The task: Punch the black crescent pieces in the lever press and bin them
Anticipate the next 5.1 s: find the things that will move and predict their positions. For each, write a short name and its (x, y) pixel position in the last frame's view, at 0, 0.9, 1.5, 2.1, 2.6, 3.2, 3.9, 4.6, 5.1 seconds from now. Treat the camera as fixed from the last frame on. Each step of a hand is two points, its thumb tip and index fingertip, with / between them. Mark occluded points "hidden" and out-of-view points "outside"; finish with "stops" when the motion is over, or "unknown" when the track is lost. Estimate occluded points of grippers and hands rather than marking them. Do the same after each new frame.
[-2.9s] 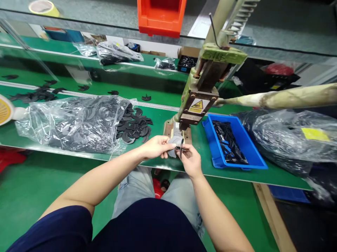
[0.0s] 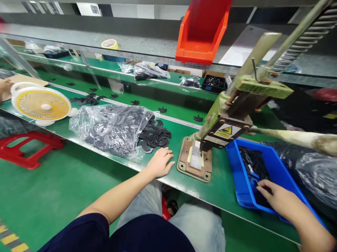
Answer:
press lever handle: (300, 139) (300, 139) (300, 139) (267, 173) (255, 168) stops
thin black plastic strip: (256, 185) (200, 186) (192, 157) (196, 154) hidden hidden hidden hidden hidden
black crescent piece: hidden hidden hidden hidden hidden (161, 127) (176, 137) (194, 147) (196, 152)
left hand: (173, 163)/(175, 157) (197, 194)/(202, 186) (189, 159)/(190, 158) (193, 153)/(195, 154) (164, 126)/(165, 123) (157, 131)/(160, 127) (177, 141)/(172, 138) (199, 152)/(191, 148) (200, 152)/(197, 150)
right hand: (255, 188)/(259, 187) (208, 188)/(205, 188) (263, 173)/(260, 167) (258, 195)/(265, 206) (244, 196)/(249, 203) (243, 196)/(248, 203) (242, 195)/(248, 203) (245, 197)/(248, 203) (247, 194)/(248, 201)

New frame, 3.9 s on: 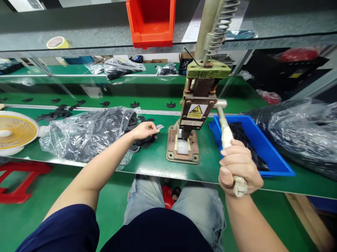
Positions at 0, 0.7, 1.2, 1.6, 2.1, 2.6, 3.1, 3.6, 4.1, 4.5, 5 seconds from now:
press lever handle: (227, 138) (228, 139) (227, 137) (227, 136) (227, 136) (227, 137) (225, 136) (225, 136) (295, 97) stops
thin black plastic strip: hidden hidden hidden hidden hidden hidden hidden hidden (178, 141) (187, 161) (192, 167)
black crescent piece: (158, 128) (179, 134) (181, 137) (182, 139) (182, 139) (182, 139) (182, 139) (182, 139) (179, 141) (187, 160) (189, 163)
black crescent piece: hidden hidden hidden (151, 120) (152, 114) (164, 135) (175, 134) (175, 135) (171, 140) (178, 159) (181, 164)
left hand: (160, 132)/(155, 131) (184, 137)/(176, 135) (185, 136)/(182, 135) (150, 119)/(150, 116) (151, 115)/(151, 115) (166, 139)/(164, 137) (179, 136)/(173, 138) (181, 137)/(171, 138) (177, 137)/(169, 142) (184, 158)/(173, 161) (190, 163)/(176, 162)
right hand: (219, 167)/(224, 172) (220, 167)/(224, 172) (222, 164)/(225, 170) (224, 165)/(226, 171) (223, 165)/(225, 171) (223, 165)/(226, 171) (220, 166)/(226, 171) (222, 165)/(226, 172) (247, 126)/(267, 110) (179, 163)/(183, 160) (186, 166)/(186, 164)

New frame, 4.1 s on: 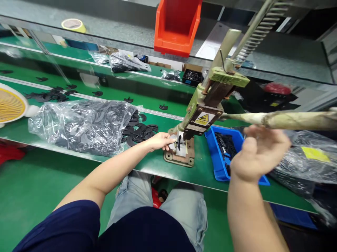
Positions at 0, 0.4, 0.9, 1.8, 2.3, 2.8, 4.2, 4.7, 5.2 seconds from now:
thin black plastic strip: (179, 143) (188, 162) (191, 168) (186, 170) hidden hidden hidden hidden hidden
black crescent piece: (179, 143) (187, 161) (188, 164) (182, 171) hidden hidden hidden hidden hidden
black crescent piece: (173, 141) (179, 159) (182, 164) (181, 168) hidden hidden hidden hidden hidden
thin black plastic strip: hidden hidden hidden hidden hidden hidden (232, 165) (215, 167) (191, 169)
left hand: (179, 139)/(170, 142) (186, 159)/(175, 161) (192, 163)/(178, 162) (187, 164)/(180, 164) (164, 151)/(161, 154) (164, 154)/(162, 156) (167, 156)/(162, 157) (186, 167)/(185, 163) (192, 172)/(187, 171)
right hand: (247, 137)/(264, 128) (180, 162)/(182, 161) (185, 166)/(184, 165) (190, 172)/(187, 168) (211, 121)/(212, 123) unknown

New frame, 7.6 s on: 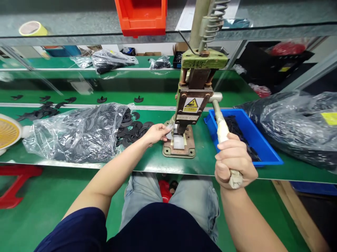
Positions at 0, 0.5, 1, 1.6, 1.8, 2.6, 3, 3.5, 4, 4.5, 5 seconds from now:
press lever handle: (223, 132) (222, 131) (222, 130) (222, 129) (222, 130) (220, 131) (219, 131) (218, 130) (217, 130) (215, 130) (286, 87)
black crescent piece: (171, 129) (176, 133) (177, 135) (177, 135) (177, 135) (177, 135) (177, 135) (177, 135) (177, 135) (177, 135) (174, 142)
black crescent piece: hidden hidden hidden (153, 125) (153, 125) (163, 132) (170, 129) (172, 130) (171, 129) (171, 133) (166, 141)
left hand: (173, 128)/(167, 131) (180, 133)/(174, 132) (160, 127)/(161, 125) (152, 126)/(151, 122) (153, 125)/(151, 122) (162, 135)/(162, 134) (173, 132)/(169, 133) (175, 131)/(169, 133) (176, 133)/(170, 133) (176, 132)/(170, 134) (170, 139)/(162, 143)

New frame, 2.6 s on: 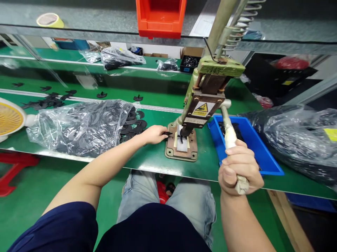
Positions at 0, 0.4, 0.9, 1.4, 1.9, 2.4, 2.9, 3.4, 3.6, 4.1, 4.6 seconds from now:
press lever handle: (231, 138) (230, 137) (229, 136) (229, 136) (230, 136) (312, 102) stops
thin black plastic strip: hidden hidden hidden hidden hidden (179, 144) (189, 160) (188, 158) (187, 161) (193, 164) (212, 136)
black crescent piece: (181, 137) (181, 137) (181, 137) (181, 137) (181, 137) (180, 144) (185, 158) (185, 158) (183, 163) (188, 167) (207, 138)
black crescent piece: (167, 133) (175, 131) (176, 132) (176, 131) (175, 135) (172, 142) (178, 157) (183, 160) (182, 164) (189, 166) (207, 138)
left hand: (167, 136)/(166, 135) (177, 134)/(173, 135) (179, 133)/(173, 134) (180, 135)/(174, 135) (181, 135)/(174, 136) (176, 141)/(167, 144) (188, 156)/(176, 157) (185, 155)/(179, 154) (187, 156)/(179, 159) (193, 157)/(185, 157) (178, 148)/(174, 151)
right hand: (224, 165)/(227, 171) (226, 166)/(227, 171) (228, 166)/(229, 172) (226, 166)/(229, 172) (235, 164)/(237, 163) (193, 148)/(196, 140) (183, 159)/(183, 158) (188, 164)/(185, 160) (188, 166)/(185, 163) (195, 169)/(193, 164) (215, 138)/(212, 136)

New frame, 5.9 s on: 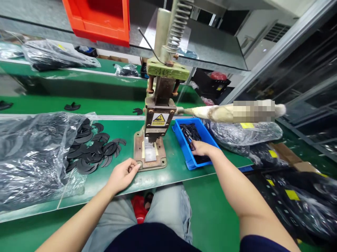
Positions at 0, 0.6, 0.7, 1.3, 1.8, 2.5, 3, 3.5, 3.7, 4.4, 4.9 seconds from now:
press lever handle: (232, 113) (232, 113) (232, 113) (232, 113) (232, 113) (232, 113) (226, 120) (185, 140) stops
thin black plastic strip: hidden (193, 153) (193, 152) (183, 164) (163, 179) (143, 155) (148, 145) hidden hidden hidden hidden
black crescent piece: hidden hidden hidden hidden hidden hidden hidden (118, 141) (118, 141) (122, 134) (124, 140)
left hand: (139, 166)/(136, 169) (139, 166)/(136, 169) (139, 166)/(136, 169) (159, 176)/(159, 169) (162, 187)/(164, 180) (144, 154)/(143, 152) (146, 145)/(147, 145) (142, 146)/(145, 143) (120, 141)/(121, 136) (123, 135)/(122, 133) (124, 141)/(129, 136)
right hand: (188, 150)/(191, 148) (190, 153)/(191, 151) (190, 151)/(191, 150) (186, 168)/(189, 159) (168, 182)/(170, 174) (188, 152)/(191, 143) (225, 119)/(210, 113) (181, 166)/(185, 171) (182, 169)/(183, 172) (184, 166)/(183, 173) (185, 168)/(183, 173)

